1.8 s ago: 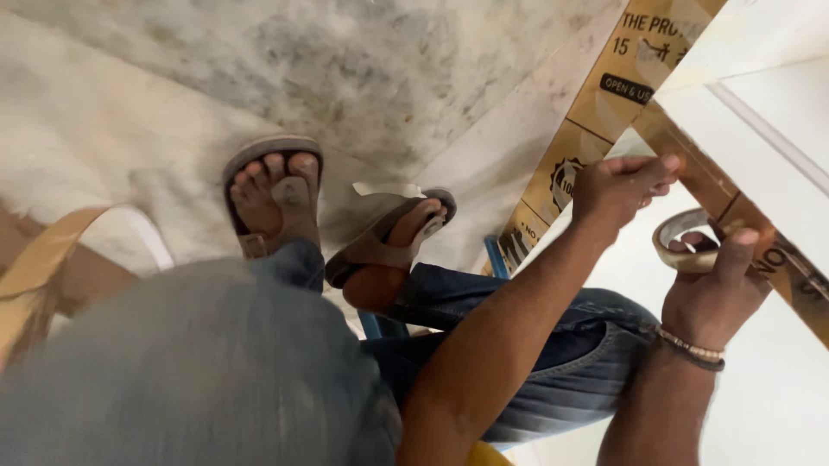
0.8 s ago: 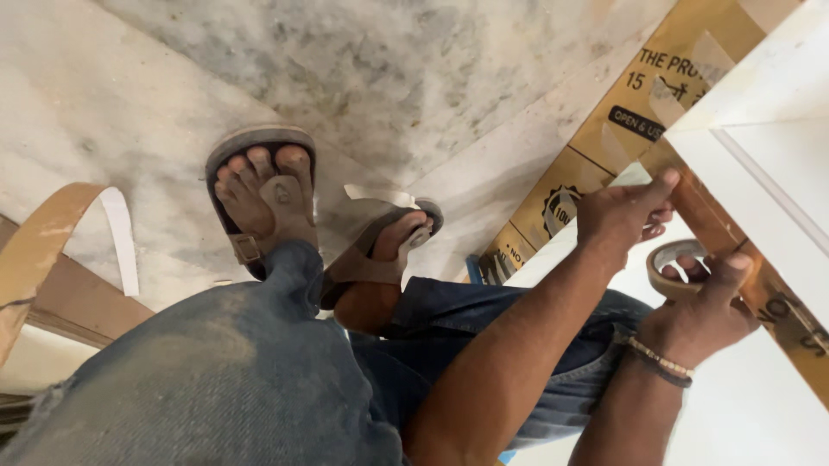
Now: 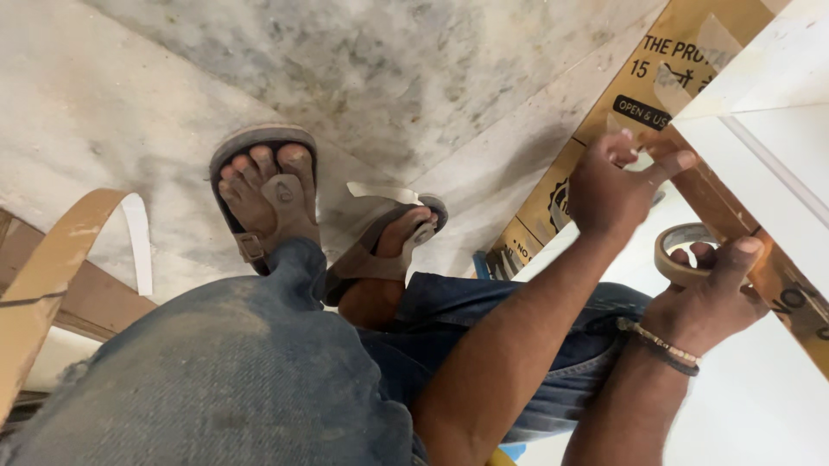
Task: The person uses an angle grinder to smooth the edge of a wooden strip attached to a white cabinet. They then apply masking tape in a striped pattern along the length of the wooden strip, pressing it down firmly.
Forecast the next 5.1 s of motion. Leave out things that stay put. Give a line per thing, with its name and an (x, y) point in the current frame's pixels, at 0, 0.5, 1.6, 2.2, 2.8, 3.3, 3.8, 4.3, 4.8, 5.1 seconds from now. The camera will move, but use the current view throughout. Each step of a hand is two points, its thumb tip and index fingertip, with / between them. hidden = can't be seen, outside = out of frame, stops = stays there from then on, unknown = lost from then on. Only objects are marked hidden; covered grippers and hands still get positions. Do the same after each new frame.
roll of cream masking tape: (689, 255) (697, 254) (746, 206) (707, 153) outside outside hidden hidden hidden hidden
left hand: (691, 160)/(639, 148) (669, 180)/(676, 124) (698, 110)/(754, 69) (636, 58)/outside unknown
right hand: (750, 243)/(761, 238) (763, 242)/(769, 238) (800, 198)/outside (692, 125)/(688, 128) outside outside unknown

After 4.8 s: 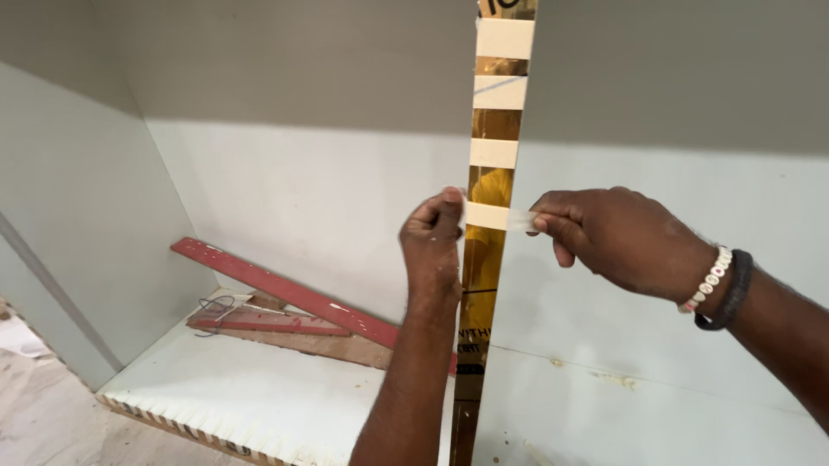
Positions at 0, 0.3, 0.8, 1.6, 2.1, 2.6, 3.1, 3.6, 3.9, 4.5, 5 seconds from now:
roll of cream masking tape: (557, 217) (553, 226) (546, 238) (545, 265) (555, 443) outside (557, 445) outside outside outside outside
left hand: (452, 190)/(467, 201) (461, 187)/(468, 195) (526, 215)/(475, 200) (513, 259)/(494, 203) outside/(467, 457) outside/(419, 451) outside outside outside outside outside
right hand: (532, 221)/(537, 232) (517, 199)/(529, 226) (528, 208)/(534, 243) (537, 266)/(547, 202) (556, 417)/(561, 379) (531, 456)/(546, 412) outside/(558, 443) outside outside outside outside

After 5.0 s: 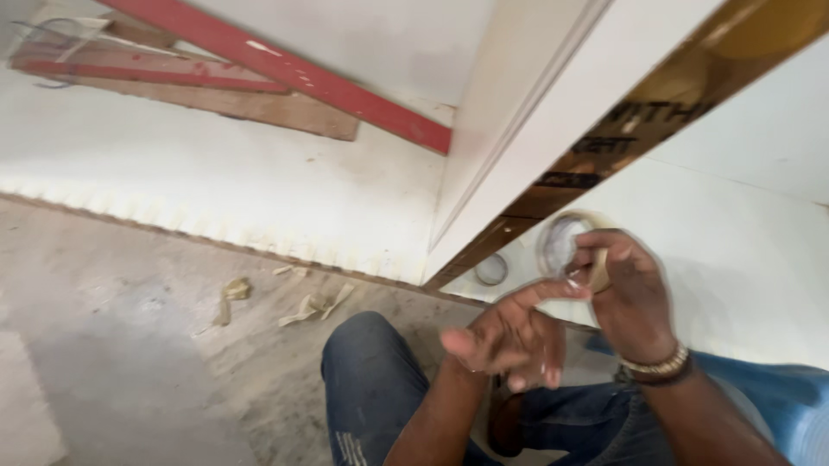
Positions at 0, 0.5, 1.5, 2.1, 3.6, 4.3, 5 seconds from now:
roll of cream masking tape: (573, 250) (542, 318) (515, 322) (538, 303) (594, 223) (573, 232) (586, 236)
left hand: (440, 319)/(574, 296) (476, 420)/(499, 220) (487, 406)/(515, 228) (508, 397)/(526, 235) (391, 255)/(402, 237) (451, 296)/(442, 291) (452, 278)/(483, 283)
right hand: (604, 254)/(579, 253) (503, 394)/(491, 361) (510, 405)/(477, 368) (524, 381)/(526, 371) (539, 260)/(522, 267) (524, 257)/(521, 225) (551, 272)/(622, 183)

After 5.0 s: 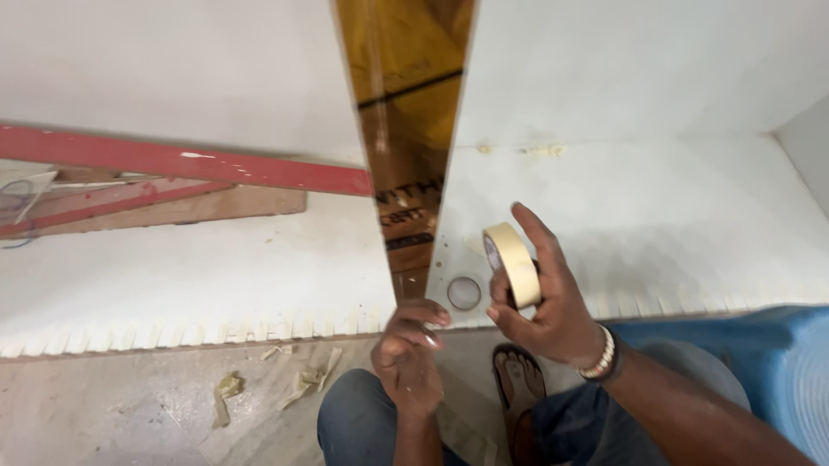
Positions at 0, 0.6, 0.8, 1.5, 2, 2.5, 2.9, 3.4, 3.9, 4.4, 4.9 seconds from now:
roll of cream masking tape: (510, 265) (484, 282) (488, 294) outside outside outside outside (517, 34) (548, 183) (559, 30) (529, 9)
left hand: (403, 345)/(439, 336) (485, 316)/(470, 305) (479, 295)/(465, 303) outside outside outside outside (520, 15)/outside (495, 147)/(483, 154) (400, 55)/(418, 62) (497, 103)/(422, 94)
right hand: (493, 306)/(522, 210) (473, 308)/(468, 252) (455, 305)/(440, 263) outside outside outside outside (486, 74)/outside (556, 208)/(503, 99) (515, 80)/(502, 79) (496, 72)/(463, 68)

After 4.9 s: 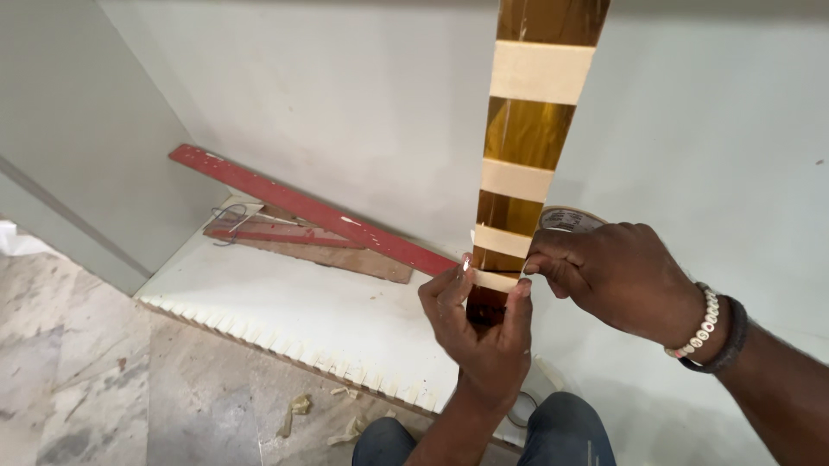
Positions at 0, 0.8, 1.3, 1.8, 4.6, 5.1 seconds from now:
roll of cream masking tape: (571, 230) (556, 312) (533, 370) (585, 316) outside (539, 440)
left hand: (525, 284)/(470, 266) (550, 298)/(482, 234) (530, 378)/(517, 372) (455, 280)/(458, 286) (517, 428)/(514, 423) (510, 426)/(508, 420)
right hand: (536, 262)/(518, 251) (537, 318)/(545, 241) (526, 427)/(528, 323) (539, 344)/(538, 321) outside/(528, 443) outside/(544, 392)

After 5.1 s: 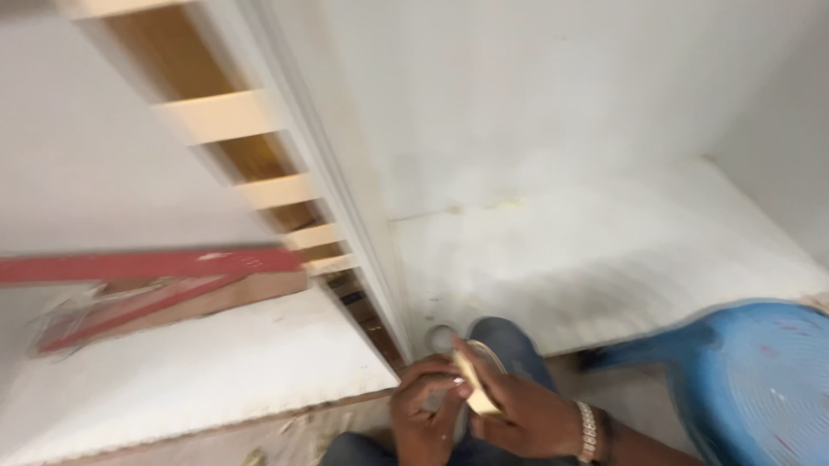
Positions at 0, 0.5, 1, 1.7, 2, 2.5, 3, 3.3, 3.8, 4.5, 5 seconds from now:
roll of cream masking tape: (479, 379) (444, 263) (422, 246) (428, 286) (435, 313) (444, 345) (447, 463) outside (463, 343) (426, 269) (428, 310)
red pencil: hidden hidden hidden hidden hidden hidden outside (528, 226) stops
left hand: (453, 383)/(449, 380) (328, 291)/(332, 292) (351, 314)/(330, 302) (387, 286)/(346, 304) (392, 281)/(342, 274) (444, 352)/(426, 338) (434, 446)/(431, 447) (436, 457)/(432, 456) (374, 382)/(377, 379) (344, 333)/(344, 323) (398, 311)/(358, 331)
right hand: (478, 417)/(462, 339) (415, 302)/(402, 286) (407, 291)/(397, 288) (398, 269)/(394, 290) (430, 322)/(404, 270) (445, 372)/(419, 295) outside/(480, 412) outside/(473, 463) (444, 392)/(422, 360) (410, 312)/(399, 305) (409, 304)/(401, 306)

